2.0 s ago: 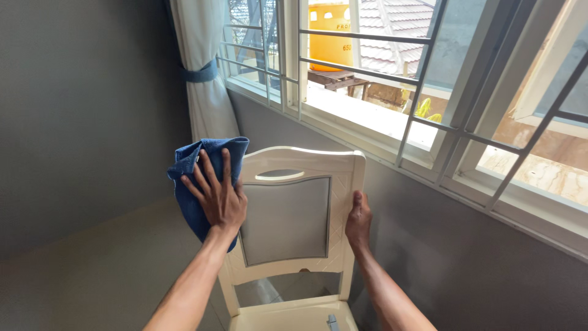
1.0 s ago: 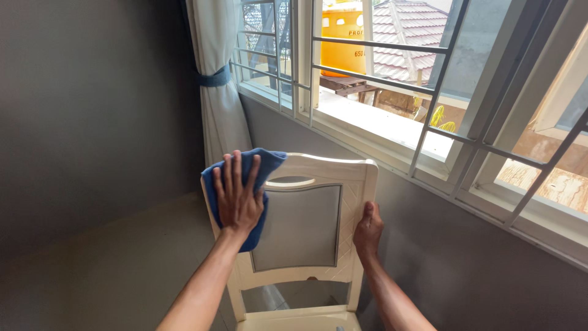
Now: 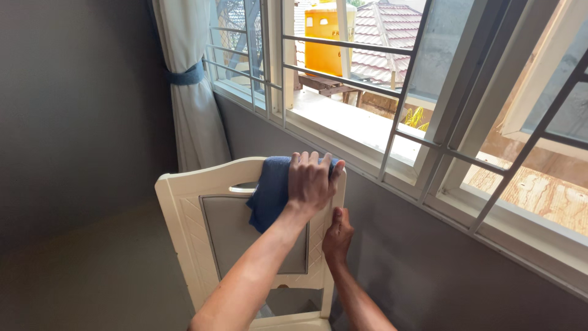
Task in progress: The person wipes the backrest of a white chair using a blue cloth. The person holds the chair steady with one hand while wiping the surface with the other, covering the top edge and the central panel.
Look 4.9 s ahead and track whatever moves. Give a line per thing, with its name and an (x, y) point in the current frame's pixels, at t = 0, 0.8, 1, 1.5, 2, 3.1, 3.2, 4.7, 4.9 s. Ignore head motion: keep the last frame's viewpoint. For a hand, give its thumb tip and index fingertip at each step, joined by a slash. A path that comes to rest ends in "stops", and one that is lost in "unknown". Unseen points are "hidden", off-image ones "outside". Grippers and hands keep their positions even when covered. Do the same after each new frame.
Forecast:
blue cloth: (285, 188) (187, 204) (180, 218) (287, 189) (211, 204) (233, 203) (209, 208) (191, 219) (197, 218)
left hand: (345, 161)/(329, 161) (222, 203)/(215, 176) (195, 208)/(172, 188) (320, 193)/(314, 162) (229, 223)/(221, 192) (252, 228)/(247, 196) (230, 230)/(222, 199) (216, 223)/(190, 201) (220, 219)/(194, 194)
right hand: (340, 210)/(330, 219) (340, 215)/(334, 223) (342, 214)/(335, 223) (340, 211)/(332, 218) (341, 214)/(334, 224) (340, 214)/(332, 223) (340, 214)/(333, 225) (328, 214)/(334, 209) (331, 218)/(339, 210)

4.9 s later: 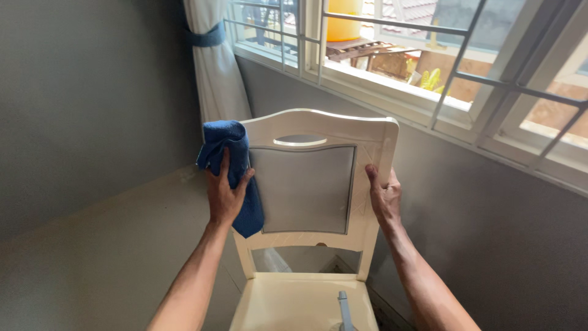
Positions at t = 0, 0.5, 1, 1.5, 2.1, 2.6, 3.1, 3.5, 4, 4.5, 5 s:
blue cloth: (231, 170) (230, 163) (220, 176) (309, 146) (231, 173) (215, 186) (222, 205) (227, 204) (220, 221) (193, 179) (253, 206)
white wooden chair: (301, 195) (299, 191) (294, 200) (298, 190) (302, 197) (299, 195) (301, 196) (308, 196) (294, 201) (285, 205) (304, 201)
left hand: (254, 172)/(226, 146) (254, 167)/(225, 139) (240, 166)/(214, 146) (337, 149)/(341, 127) (251, 184)/(238, 167) (243, 189)/(220, 177) (209, 169)/(222, 173) (219, 166)/(231, 184) (202, 182)/(213, 196) (233, 180)/(200, 161) (281, 211)/(267, 192)
right hand: (370, 169)/(374, 164) (371, 171)/(373, 166) (364, 165)/(360, 163) (366, 162)/(363, 166) (368, 169)/(368, 171) (372, 164)/(374, 167) (376, 164)/(374, 165) (381, 171)/(377, 172) (363, 162)/(358, 159) (354, 166)/(353, 160) (382, 176)/(380, 170)

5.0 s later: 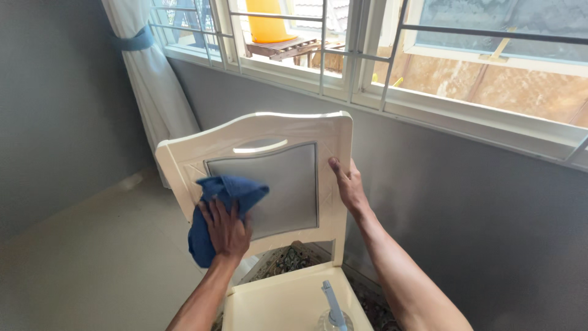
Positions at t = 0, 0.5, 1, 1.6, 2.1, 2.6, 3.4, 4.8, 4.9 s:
blue cloth: (221, 211) (290, 217) (302, 170) (282, 217) (221, 206) (293, 199) (242, 196) (219, 199) (213, 180)
left hand: (248, 210)/(232, 196) (312, 228)/(313, 206) (329, 182)/(325, 150) (296, 229)/(305, 207) (254, 210)/(244, 188) (316, 210)/(319, 187) (269, 198)/(259, 180) (245, 195)/(229, 181) (242, 176)/(224, 160)
right hand: (332, 160)/(332, 156) (325, 166)/(321, 167) (345, 162)/(334, 148) (355, 167)/(340, 170) (359, 169)/(347, 179) stops

